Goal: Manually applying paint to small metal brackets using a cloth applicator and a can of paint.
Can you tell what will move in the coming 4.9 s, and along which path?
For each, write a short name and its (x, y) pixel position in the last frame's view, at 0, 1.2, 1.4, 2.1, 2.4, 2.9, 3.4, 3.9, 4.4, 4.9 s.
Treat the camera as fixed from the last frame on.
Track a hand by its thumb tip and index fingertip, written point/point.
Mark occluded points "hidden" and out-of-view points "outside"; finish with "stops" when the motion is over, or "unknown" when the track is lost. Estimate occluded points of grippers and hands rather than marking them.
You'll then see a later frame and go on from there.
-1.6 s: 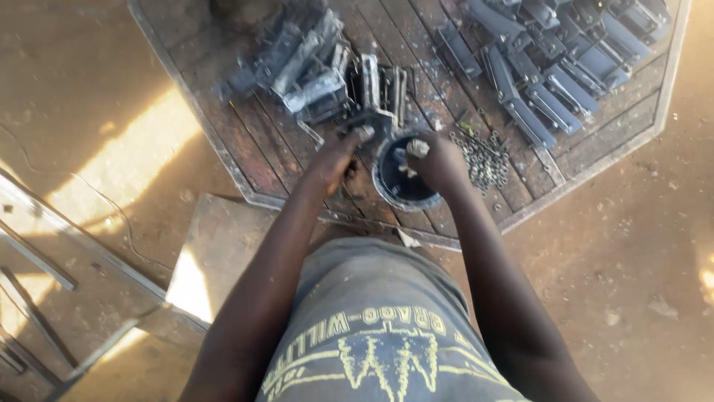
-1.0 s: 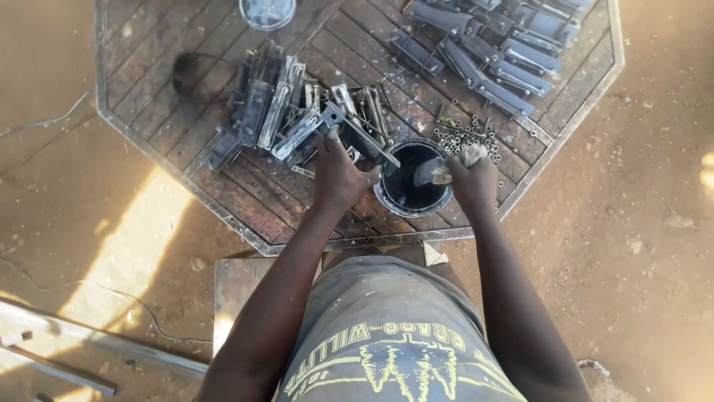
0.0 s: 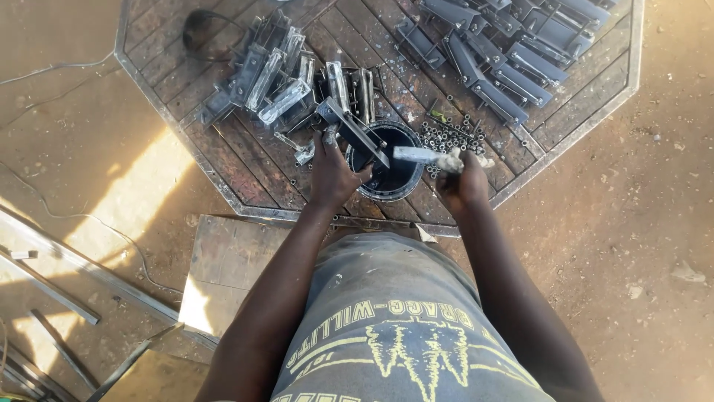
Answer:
grey metal angle bracket: (354, 132) (370, 161) (376, 162) (379, 159) (378, 151) (365, 132) (359, 119) (363, 116) (388, 104) (374, 94)
paintbrush with cloth-wrapped handle: (437, 159) (435, 174) (428, 177) (423, 180) (430, 173) (466, 123) (440, 119) (470, 75) (455, 72) (446, 22)
small metal plate with two bolts: (440, 114) (440, 114) (440, 114) (440, 114) (440, 114) (440, 114) (436, 108) (444, 80) (473, 22) outside
left hand: (371, 162)/(329, 128) (387, 156)/(346, 129) (392, 154)/(350, 126) (393, 148)/(347, 120) (391, 138)/(345, 121) (356, 115)/(346, 135) (335, 109)/(363, 141) (338, 102)/(369, 137) (374, 97)/(394, 130) (354, 86)/(384, 119)
right hand: (457, 152)/(455, 161) (433, 175)/(435, 168) (422, 177)/(425, 171) (422, 186)/(424, 176) (428, 177)/(429, 170) (465, 131)/(466, 119) (443, 130)/(446, 121) (449, 81)/(449, 74) (467, 26)/(465, 26) outside

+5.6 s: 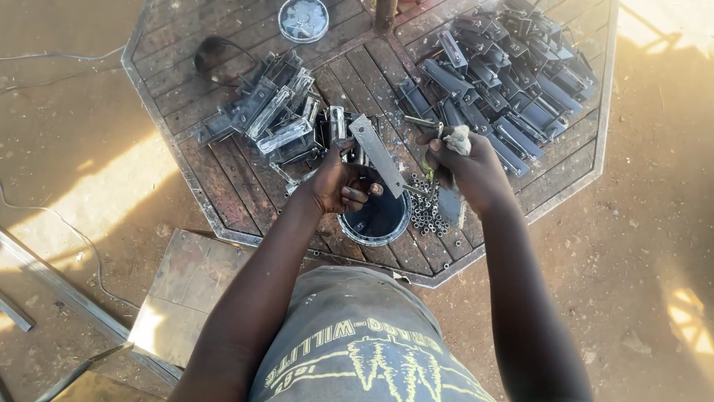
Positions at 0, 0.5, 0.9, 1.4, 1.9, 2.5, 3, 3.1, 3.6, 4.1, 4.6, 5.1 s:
grey metal angle bracket: (377, 155) (381, 158) (382, 157) (386, 156) (379, 151) (384, 149) (389, 155) (390, 156) (383, 148) (385, 141) stops
paintbrush with cloth-wrapped handle: (453, 173) (437, 178) (428, 167) (415, 155) (414, 154) (420, 166) (434, 160) (437, 159) (445, 177) (443, 181) (440, 183) (436, 182)
small metal plate with two bolts: (430, 153) (417, 162) (406, 164) (396, 160) (392, 155) (392, 151) (403, 149) (405, 151) (410, 143) (408, 144) (406, 145) (402, 146)
left hand: (352, 139)/(377, 176) (362, 141)/(378, 178) (366, 139)/(379, 177) (371, 136)/(381, 177) (357, 131)/(377, 171) (367, 131)/(384, 169) (369, 136)/(384, 173) (370, 136)/(384, 174) (362, 129)/(380, 166) (363, 125)/(385, 164) (364, 124)/(385, 163) (371, 128)/(388, 165)
right hand: (431, 145)/(423, 143) (410, 151)/(407, 149) (396, 160)/(397, 158) (392, 152)/(393, 148) (394, 161)/(398, 154) (404, 176)/(401, 161) (419, 163)/(416, 152) (419, 157)/(417, 148) (418, 161)/(417, 155) (417, 162)/(416, 158) (414, 167)/(413, 161) (412, 166)/(411, 161)

